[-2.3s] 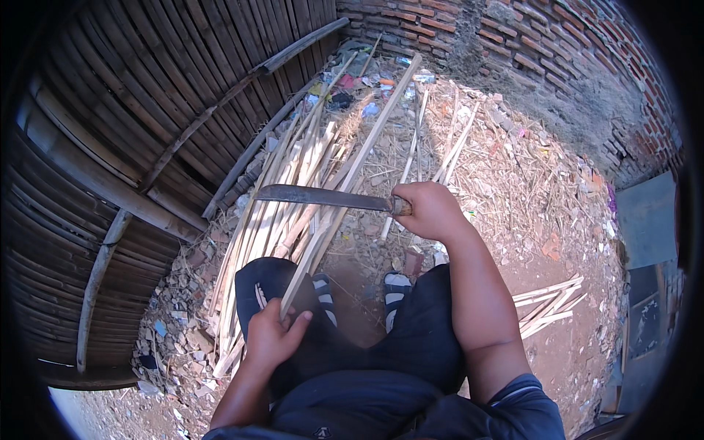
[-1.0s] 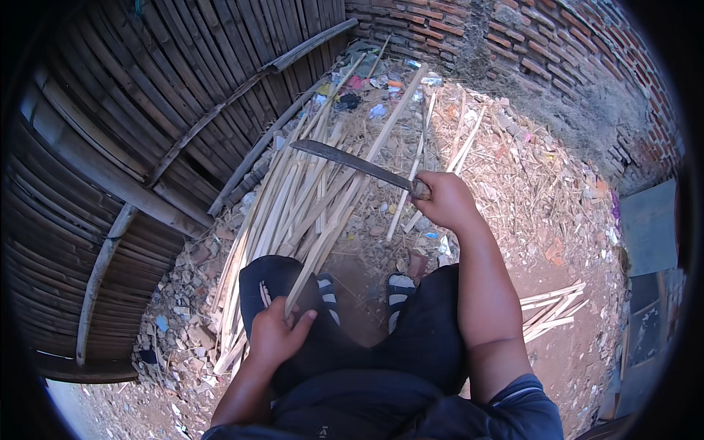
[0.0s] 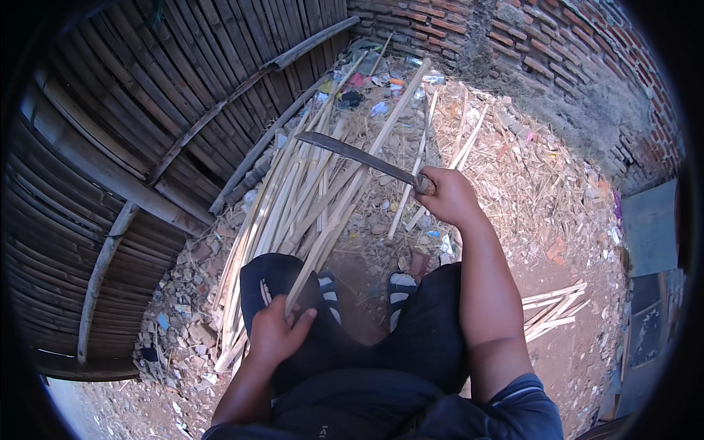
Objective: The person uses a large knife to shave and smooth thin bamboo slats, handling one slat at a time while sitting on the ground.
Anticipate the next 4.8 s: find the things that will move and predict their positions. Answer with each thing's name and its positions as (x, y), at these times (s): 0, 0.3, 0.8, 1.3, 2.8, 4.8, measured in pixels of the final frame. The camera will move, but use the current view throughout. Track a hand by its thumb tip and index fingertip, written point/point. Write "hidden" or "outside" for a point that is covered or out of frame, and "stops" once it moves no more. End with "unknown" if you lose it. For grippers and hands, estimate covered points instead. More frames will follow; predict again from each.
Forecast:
large machete knife: (368, 161) (332, 229) (341, 206) (323, 238) (322, 236) (346, 185)
long thin bamboo slat: (356, 181) (356, 184) (355, 183) (354, 206) (349, 200) (340, 207)
left hand: (313, 312)/(293, 311) (312, 313)/(293, 312) (314, 317)/(293, 313) (295, 343)/(273, 338) (275, 346)/(254, 341) (288, 352)/(266, 349)
right hand: (415, 199)/(418, 182) (396, 235)/(396, 218) (399, 225)/(404, 208) (386, 244)/(389, 227) (391, 252)/(392, 234) (396, 220)/(400, 205)

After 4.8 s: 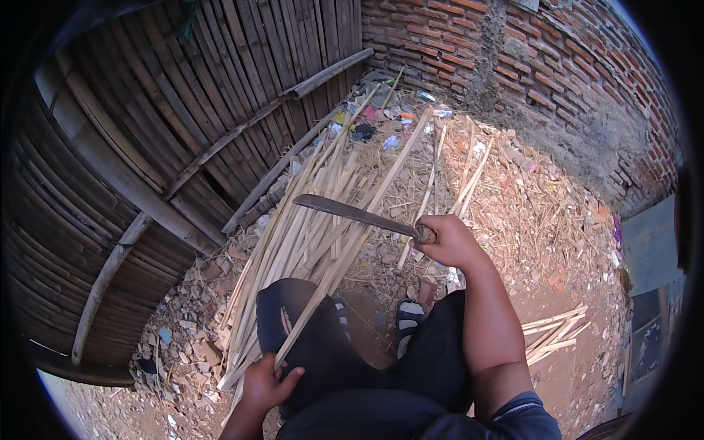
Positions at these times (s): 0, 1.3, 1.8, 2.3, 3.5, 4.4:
large machete knife: (366, 217) (345, 268) (351, 261) (350, 268) (416, 171) (428, 169)
long thin bamboo slat: (357, 236) (363, 241) (361, 237) (357, 239) (330, 260) (312, 252)
left hand: (301, 373)/(279, 370) (307, 366)/(286, 367) (306, 365)/(286, 366) (306, 369)/(285, 367) (233, 375)/(224, 372) (228, 372)/(221, 371)
right hand: (412, 251)/(415, 236) (406, 274)/(408, 256) (410, 267)/(414, 251) (410, 276)/(410, 256) (431, 235)/(438, 227) (438, 221)/(439, 219)

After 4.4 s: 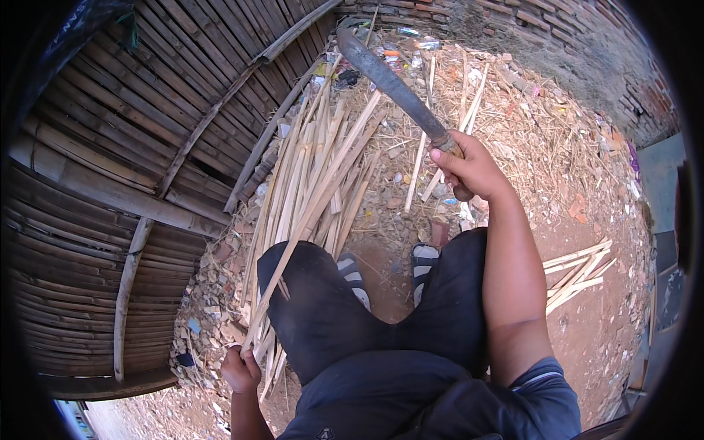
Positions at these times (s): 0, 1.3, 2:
long thin bamboo slat: (309, 211) (299, 182) (314, 182)
right hand: (427, 155)/(431, 153) (436, 159)/(425, 164) (437, 167)/(425, 169)

